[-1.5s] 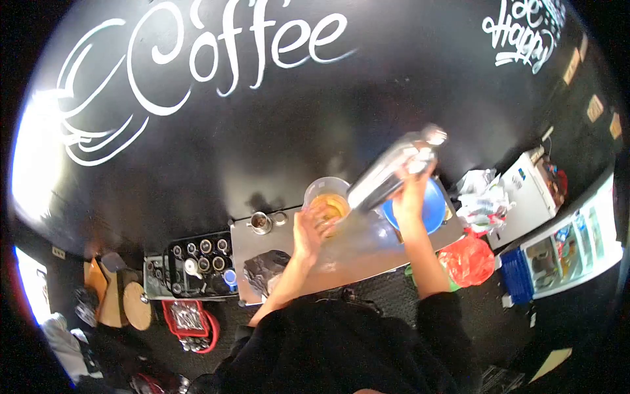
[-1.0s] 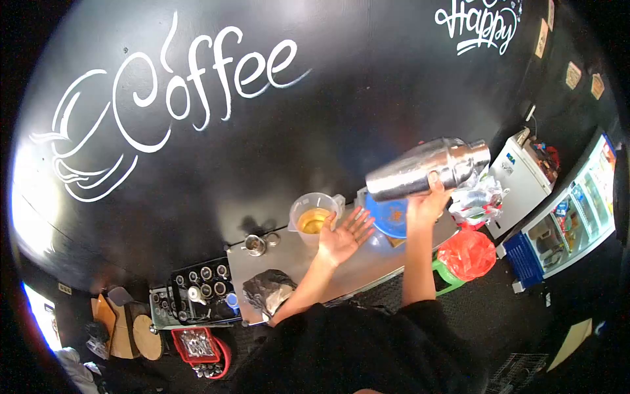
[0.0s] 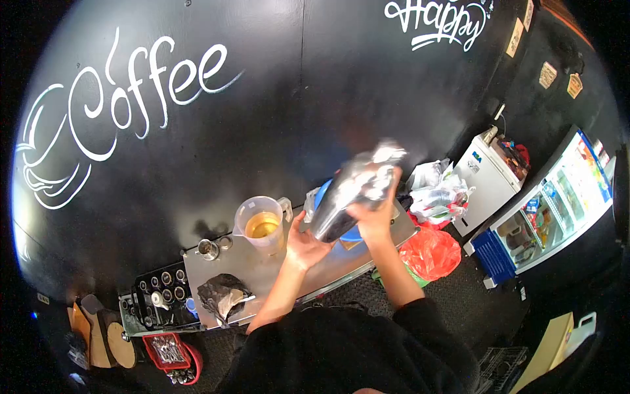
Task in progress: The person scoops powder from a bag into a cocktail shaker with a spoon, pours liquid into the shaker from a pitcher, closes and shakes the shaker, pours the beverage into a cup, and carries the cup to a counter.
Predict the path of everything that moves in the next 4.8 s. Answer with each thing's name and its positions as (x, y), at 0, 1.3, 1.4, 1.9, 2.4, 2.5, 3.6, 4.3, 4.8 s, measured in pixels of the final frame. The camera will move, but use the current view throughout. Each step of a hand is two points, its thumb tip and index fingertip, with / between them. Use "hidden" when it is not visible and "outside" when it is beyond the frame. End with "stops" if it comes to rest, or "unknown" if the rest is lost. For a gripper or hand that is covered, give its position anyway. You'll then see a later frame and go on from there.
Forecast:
steel cocktail shaker body: (342, 205) (319, 197) (340, 189) (299, 220) (281, 224) (278, 231) (241, 257) (247, 238) (221, 239)
steel cocktail shaker lid: (378, 166) (351, 165) (400, 150) (320, 183) (282, 188) (288, 197) (238, 242) (252, 224) (240, 240)
left hand: (304, 211)/(328, 204) (295, 200)/(315, 192) (294, 199)/(314, 190) (283, 210)/(302, 198) (264, 214)/(278, 204) (260, 214)/(279, 205) (229, 213)/(240, 218) (233, 214)/(249, 211) (199, 207)/(217, 214)
right hand: (345, 208)/(386, 162) (323, 201)/(355, 156) (358, 187)/(367, 137) (305, 231)/(331, 162) (270, 230)/(291, 172) (269, 238)/(298, 177) (230, 266)/(246, 234) (238, 249)/(262, 210) (219, 264)/(230, 215)

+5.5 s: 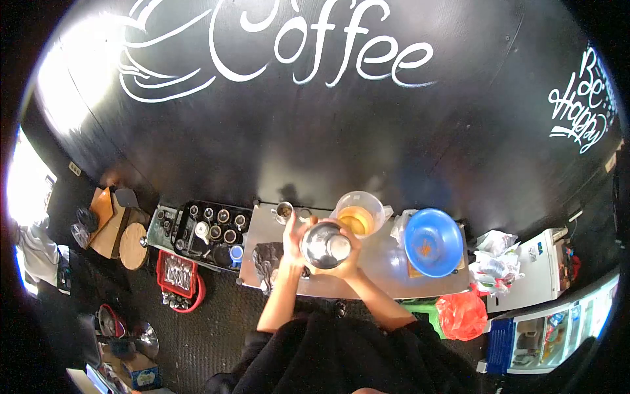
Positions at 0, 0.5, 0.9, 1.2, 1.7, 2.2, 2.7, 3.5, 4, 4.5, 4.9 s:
steel cocktail shaker body: (315, 248) (320, 259) (317, 267) (325, 266) (313, 249) (322, 250) (327, 251) stops
steel cocktail shaker lid: (331, 245) (337, 274) (326, 279) (334, 253) (317, 238) (326, 241) stops
black cup: (215, 231) (215, 231) (215, 231) (215, 231) (215, 231) (215, 231) (215, 231) (215, 231) (215, 231) (211, 230) (198, 232)
left hand: (292, 213)/(316, 218) (312, 226)/(320, 231) (304, 235)/(323, 234) (317, 250)/(329, 246) (304, 234)/(317, 238) (302, 240)/(313, 237) (301, 248)/(309, 243) (196, 246)/(205, 246) (217, 269)/(216, 264) (213, 277)/(212, 263) (199, 247)/(207, 253)
right hand: (311, 266)/(341, 229) (317, 279)/(346, 251) (315, 283)/(332, 248) (321, 274)/(342, 242) (310, 257)/(326, 229) (316, 257)/(335, 231) (327, 267)/(345, 252) (223, 246)/(225, 244) (210, 244)/(208, 222) (209, 241)/(205, 238) (203, 246)/(199, 226)

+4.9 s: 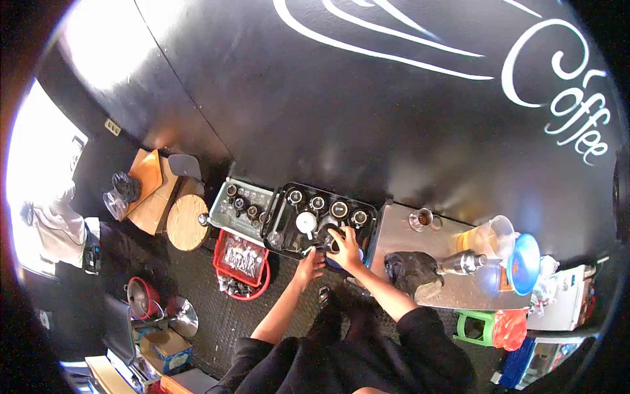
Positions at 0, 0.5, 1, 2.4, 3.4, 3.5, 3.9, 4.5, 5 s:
steel cocktail shaker body: (450, 264) (450, 264) (450, 264) (453, 264) (487, 282) (489, 283) (489, 285) (493, 282) (482, 275)
steel cocktail shaker lid: (472, 261) (472, 261) (472, 261) (474, 259) (514, 267) (517, 266) (522, 268) (535, 265) (518, 248)
black cup: (332, 237) (396, 261) (467, 302) (481, 281) stops
left hand: (317, 251)/(322, 256) (374, 256)/(378, 263) (458, 297)/(450, 303) (463, 262)/(454, 248) (503, 297)/(505, 279) (506, 298)/(508, 281) (506, 301)/(509, 281) (507, 306)/(515, 275) (500, 302)/(502, 266)
right hand: (329, 253)/(331, 229) (380, 274)/(405, 262) (463, 308)/(486, 287) (466, 274)/(484, 252) (509, 293)/(517, 250) (510, 294)/(519, 249) (515, 295)/(523, 253) (530, 290)/(538, 250) (524, 258)/(520, 239)

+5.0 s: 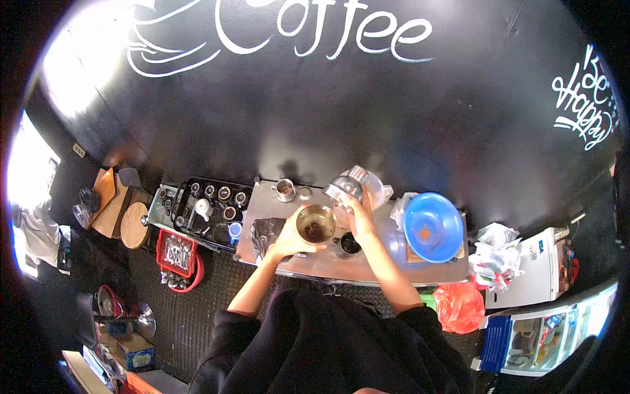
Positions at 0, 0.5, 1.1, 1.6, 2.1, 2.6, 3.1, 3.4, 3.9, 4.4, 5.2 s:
steel cocktail shaker body: (315, 226) (271, 217) (274, 220) (319, 222) (372, 239) (373, 247) (369, 251) stops
steel cocktail shaker lid: (345, 187) (307, 224) (312, 219) (318, 220) (325, 220) stops
left hand: (325, 250)/(319, 208) (285, 235)/(274, 208) (285, 238)/(275, 208) (329, 242)/(318, 210) (356, 248)/(352, 221) (339, 250)/(335, 244) (336, 255)/(333, 248) (334, 254)/(335, 248) stops
right hand: (345, 195)/(350, 179) (307, 207)/(304, 213) (305, 212)/(321, 212) (326, 250)/(331, 213) (363, 254)/(379, 227) (369, 261)/(382, 237) (368, 264)/(381, 241) stops

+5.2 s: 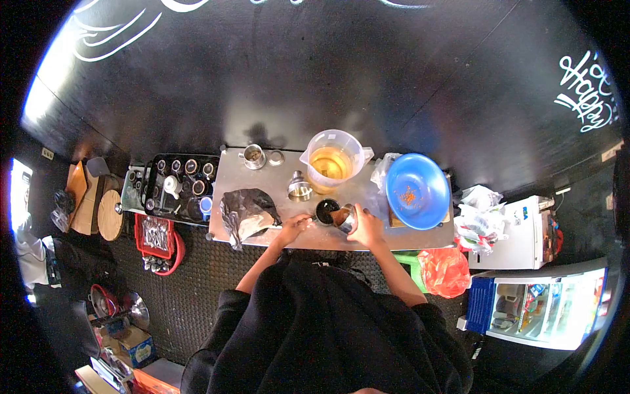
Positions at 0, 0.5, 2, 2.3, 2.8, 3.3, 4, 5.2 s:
steel cocktail shaker body: (346, 219) (345, 219) (344, 218) (344, 218) (348, 215) (359, 200) stops
black cup: (327, 212) (327, 211) (327, 212) (326, 211) (325, 212) (325, 212) (319, 207) (266, 226)
left hand: (309, 221)/(312, 219) (310, 220)/(312, 219) (310, 219)/(312, 219) (310, 220)/(311, 221) (312, 224)/(310, 220) (313, 221)/(313, 216) (303, 215)/(305, 211) (250, 249)/(251, 239)
right hand: (349, 237)/(357, 207) (349, 238)/(356, 205) (347, 239)/(357, 205) (346, 239)/(357, 205) (342, 231)/(360, 207) (347, 215)/(366, 198) (335, 230)/(345, 216) (274, 250)/(263, 207)

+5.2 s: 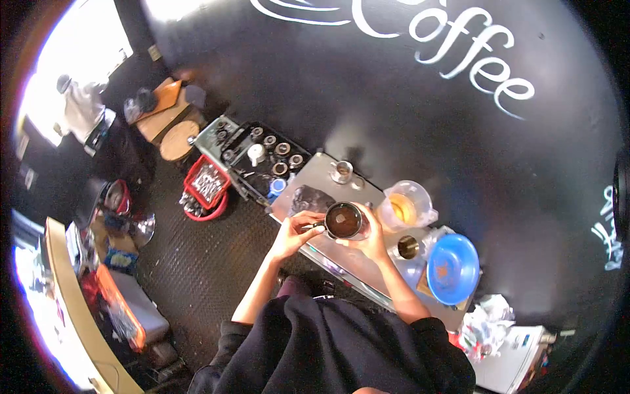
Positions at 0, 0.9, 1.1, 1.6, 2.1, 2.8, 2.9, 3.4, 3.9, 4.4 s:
black cup: (344, 221) (133, 219) (110, 217) (71, 248) (57, 294) (50, 314) (51, 316) (60, 334) hidden hidden
left hand: (321, 230)/(324, 224) (127, 237)/(130, 232) (105, 235)/(109, 230) (71, 262)/(73, 259) (59, 304)/(61, 303) (54, 320)/(55, 321) (54, 323)/(55, 323) (64, 339)/(67, 340) (61, 340)/(65, 343) unknown
right hand: (338, 241)/(350, 205) (142, 234)/(133, 203) (118, 230)/(108, 206) (78, 251)/(69, 242) (60, 296)/(54, 289) (52, 311)/(48, 312) (52, 314)/(49, 315) unknown

